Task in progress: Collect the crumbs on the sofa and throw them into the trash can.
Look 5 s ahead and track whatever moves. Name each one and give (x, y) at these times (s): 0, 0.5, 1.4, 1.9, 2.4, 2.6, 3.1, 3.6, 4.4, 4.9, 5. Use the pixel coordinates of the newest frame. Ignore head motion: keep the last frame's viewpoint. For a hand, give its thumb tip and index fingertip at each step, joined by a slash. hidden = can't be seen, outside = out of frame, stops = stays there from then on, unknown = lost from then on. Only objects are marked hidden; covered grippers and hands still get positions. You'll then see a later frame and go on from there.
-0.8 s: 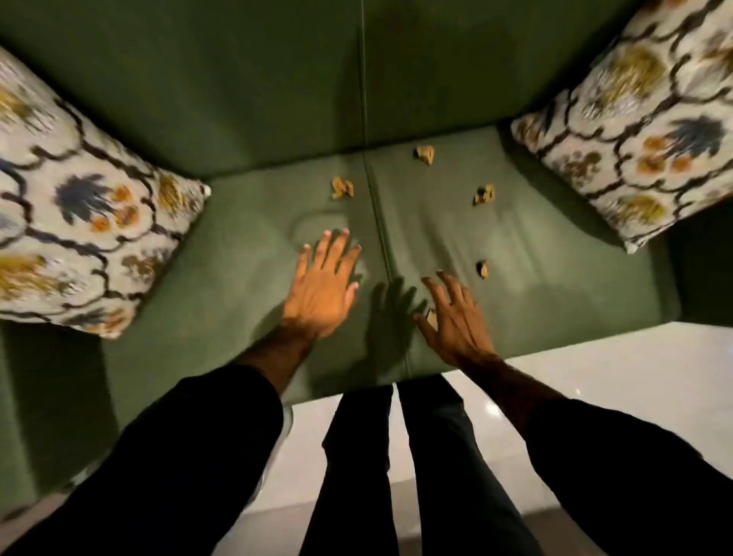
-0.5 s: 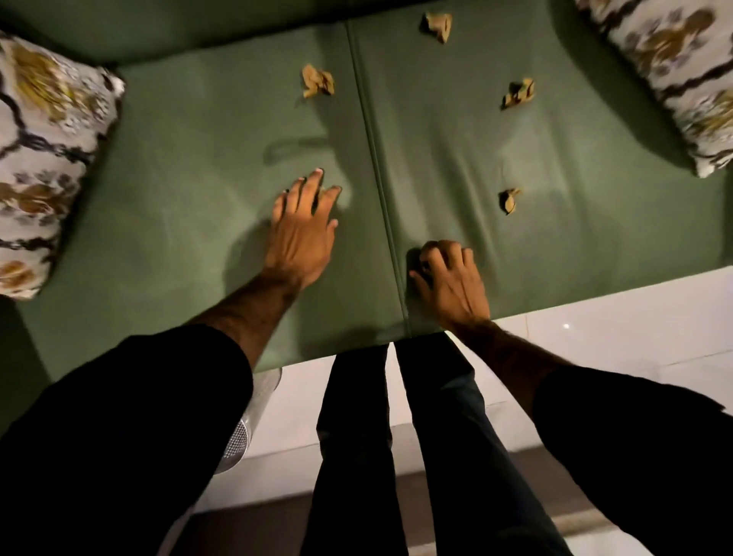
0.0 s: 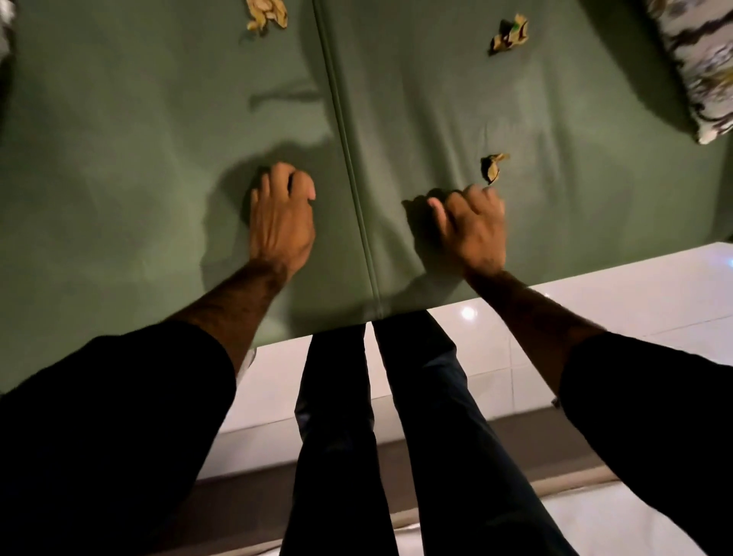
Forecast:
left hand: (299, 207)/(306, 197) (328, 250)/(336, 234) (139, 461)/(143, 448) (170, 451)/(138, 430) (205, 312)/(207, 277) (260, 163)/(251, 120) (296, 10)/(269, 8) (315, 102)/(296, 116) (163, 449)/(151, 440) (93, 474)/(84, 453) (21, 448)/outside
right hand: (440, 194)/(454, 212) (468, 158)/(479, 179) (132, 443)/(147, 443) (157, 441)/(150, 416) (248, 265)/(238, 242) (382, 105)/(414, 63) outside/(462, 13) outside (156, 439)/(161, 421) (96, 437)/(90, 409) (11, 407)/(10, 361)

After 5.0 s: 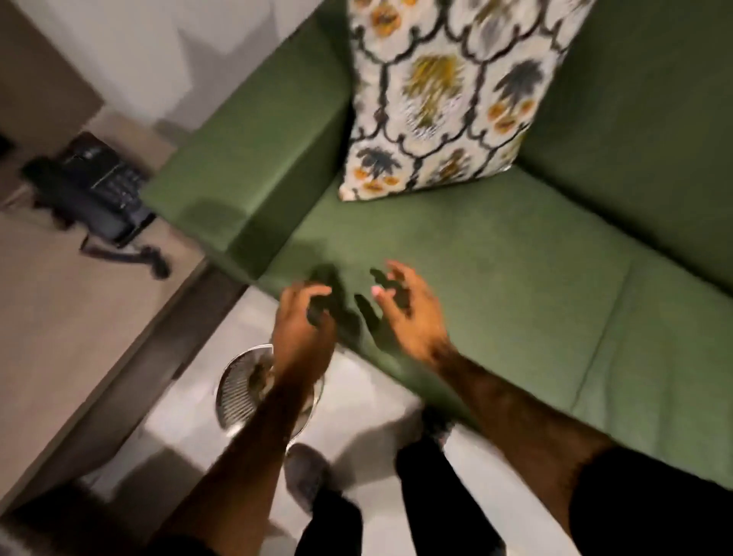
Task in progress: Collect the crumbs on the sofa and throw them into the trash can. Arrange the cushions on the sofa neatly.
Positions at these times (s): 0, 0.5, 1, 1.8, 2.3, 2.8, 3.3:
floral patterned cushion: (452, 80) (467, 48) (576, 104) (626, 156) stops
left hand: (324, 315)/(327, 291) (431, 78)/(363, 63) (527, 105)/(487, 86) outside outside outside outside
right hand: (374, 290)/(384, 269) (507, 118)/(536, 95) (582, 180)/(617, 171) outside outside outside outside

